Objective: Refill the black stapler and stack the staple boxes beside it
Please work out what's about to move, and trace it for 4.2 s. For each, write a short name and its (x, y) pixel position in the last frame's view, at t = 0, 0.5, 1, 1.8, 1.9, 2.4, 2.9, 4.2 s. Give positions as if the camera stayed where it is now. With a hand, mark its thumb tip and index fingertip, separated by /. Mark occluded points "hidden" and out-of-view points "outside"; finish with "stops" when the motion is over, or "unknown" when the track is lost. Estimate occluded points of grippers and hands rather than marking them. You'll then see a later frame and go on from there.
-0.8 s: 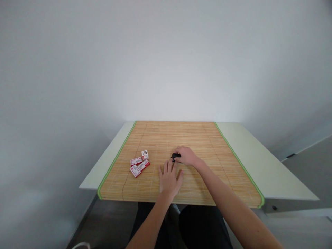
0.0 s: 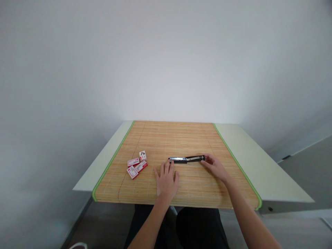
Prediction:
red and white staple box: (141, 166) (143, 165) (151, 168) (158, 159) (159, 162) (174, 175) (182, 177) (175, 178)
left hand: (176, 173)/(175, 161) (155, 172)/(153, 162) (153, 169)/(148, 169) (155, 170)/(162, 158) (157, 170)/(163, 161) (175, 179)/(173, 169) (181, 182)/(179, 174) (170, 183)/(169, 175)
right hand: (203, 161)/(201, 157) (202, 172)/(208, 159) (201, 173)/(204, 161) (202, 173)/(205, 162) (202, 173)/(204, 162) (202, 174)/(205, 163) (192, 182)/(189, 177) (179, 177)/(177, 177)

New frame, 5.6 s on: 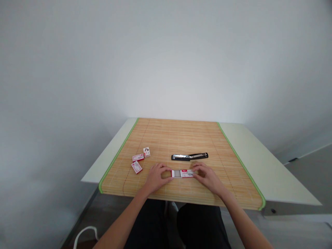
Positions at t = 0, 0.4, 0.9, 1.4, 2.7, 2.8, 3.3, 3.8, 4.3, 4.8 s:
black stapler: (190, 157) (190, 157) (190, 157) (188, 156) (188, 156) (188, 157) (189, 157) (181, 155) (185, 158) (193, 166)
silver strip of staples: hidden (187, 173) (189, 160) (179, 157) (177, 156) (176, 156) hidden hidden hidden hidden
left hand: (173, 178)/(172, 171) (177, 178)/(177, 171) (175, 169)/(172, 161) (177, 161)/(176, 155) (177, 161)/(176, 155) (177, 161)/(176, 155) (177, 161)/(176, 155) (176, 161)/(176, 154) (177, 161)/(174, 150) (177, 165)/(179, 161)
right hand: (194, 174)/(193, 173) (191, 177)/(191, 176) (192, 164)/(191, 161) (182, 156)/(181, 156) (182, 159)/(182, 158) (180, 160)/(180, 158) (205, 159)/(204, 150) (182, 155)/(181, 150) (189, 161)/(186, 153) (196, 172)/(196, 167)

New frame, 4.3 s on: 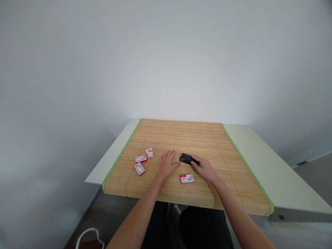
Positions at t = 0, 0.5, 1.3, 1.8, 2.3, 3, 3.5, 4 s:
black stapler: (189, 160) (196, 168) (196, 169) (192, 171) stops
red and white staple box: (187, 178) (187, 178) (180, 175) (186, 177) (186, 177) (186, 177) (186, 177) hidden
red and white staple box: (140, 169) (140, 169) (140, 169) (140, 169) (140, 169) (140, 168) (183, 174) (186, 175)
left hand: (180, 163)/(177, 152) (181, 167)/(182, 163) (182, 185)/(181, 170) (189, 186)/(186, 172) (189, 192)/(183, 165) (141, 173)/(134, 164) (185, 182)/(185, 167) (189, 185)/(189, 170)
right hand: (193, 163)/(189, 155) (200, 175)/(200, 170) (199, 176)/(198, 170) (194, 178)/(192, 175) (193, 180)/(198, 170) (199, 179)/(201, 171) (198, 179)/(196, 173) (196, 180)/(194, 175)

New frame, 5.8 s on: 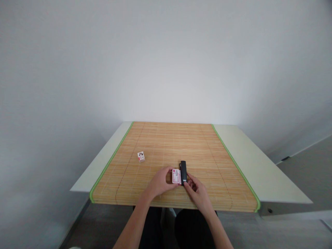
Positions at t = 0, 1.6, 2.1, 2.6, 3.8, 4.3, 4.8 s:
black stapler: (184, 172) (184, 173) (183, 173) (183, 173) (183, 171) (207, 168) (219, 167)
red and white staple box: (176, 176) (178, 176) (177, 176) (177, 177) (178, 175) (203, 170) (215, 170)
small white staple box with black picture: (141, 156) (174, 162) (177, 164) (177, 165) (176, 164) (198, 161) (209, 160)
left hand: (177, 186)/(176, 169) (173, 162)/(174, 157) (175, 158)/(181, 163) (173, 168)/(177, 164) (175, 174)/(174, 166) (199, 167)/(197, 162) (215, 170)/(212, 159)
right hand: (186, 183)/(186, 174) (183, 186)/(187, 173) (181, 188)/(185, 172) (181, 186)/(185, 172) (180, 184)/(184, 172) (206, 180)/(206, 169) (218, 179)/(218, 170)

